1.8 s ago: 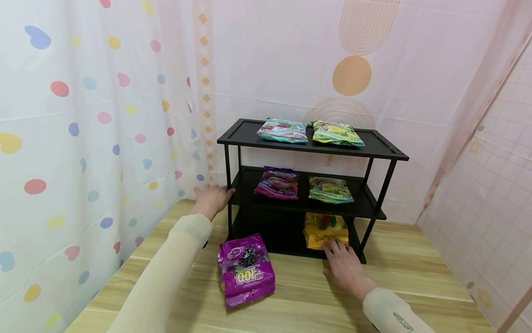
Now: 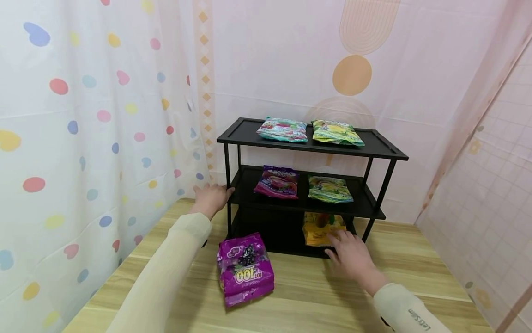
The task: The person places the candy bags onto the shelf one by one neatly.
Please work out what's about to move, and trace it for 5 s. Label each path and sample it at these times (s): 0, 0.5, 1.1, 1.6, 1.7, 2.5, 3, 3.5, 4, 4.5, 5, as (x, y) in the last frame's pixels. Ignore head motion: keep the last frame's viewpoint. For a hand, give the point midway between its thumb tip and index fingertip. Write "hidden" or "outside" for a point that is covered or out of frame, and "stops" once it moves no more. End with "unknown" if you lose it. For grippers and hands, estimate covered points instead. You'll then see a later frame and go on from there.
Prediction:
right hand: (313, 242) (322, 226) (339, 213) (353, 208) (356, 207) (368, 203) (366, 201) stops

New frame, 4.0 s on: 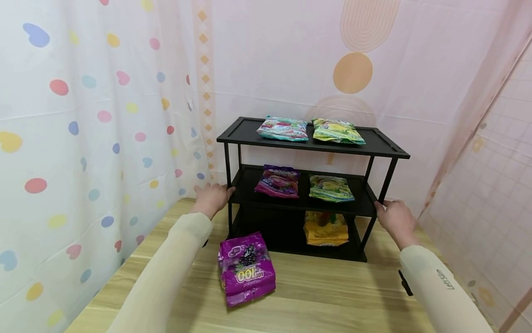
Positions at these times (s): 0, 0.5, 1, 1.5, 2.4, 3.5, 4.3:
left hand: (219, 188) (219, 187) (219, 187) (219, 186) (203, 201) (221, 230) (251, 239)

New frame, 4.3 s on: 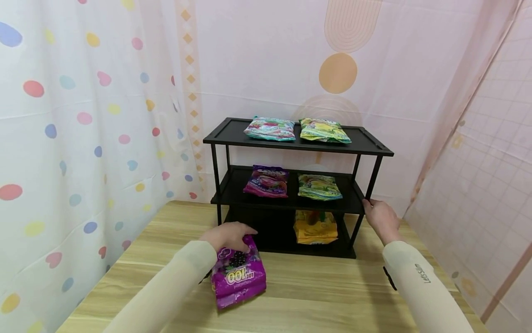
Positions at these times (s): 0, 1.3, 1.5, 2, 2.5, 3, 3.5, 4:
purple grape candy bag marked 100: (238, 270) (238, 273) (237, 273) (241, 272) (244, 272) (247, 271) stops
left hand: (241, 241) (231, 247) (227, 248) (223, 250) (221, 253) (219, 258) (219, 261) (222, 261)

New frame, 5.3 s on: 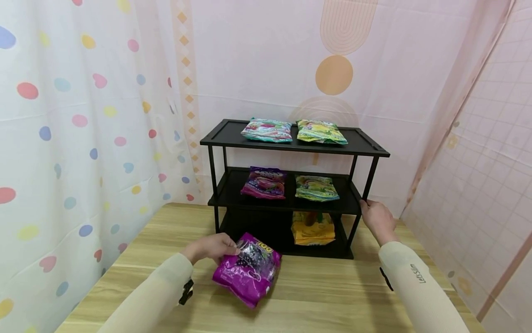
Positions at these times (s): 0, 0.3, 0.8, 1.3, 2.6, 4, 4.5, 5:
purple grape candy bag marked 100: (249, 266) (248, 254) (257, 245) (258, 242) (258, 240) (258, 235) (258, 233) (259, 226)
left hand: (223, 253) (222, 244) (232, 240) (230, 237) (250, 257) (243, 258) (245, 258) (243, 250)

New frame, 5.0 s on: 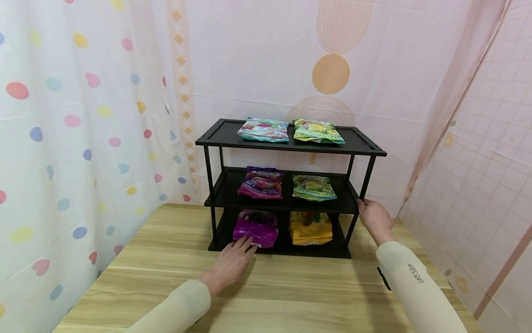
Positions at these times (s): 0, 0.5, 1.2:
left hand: (241, 251) (249, 252) (252, 252)

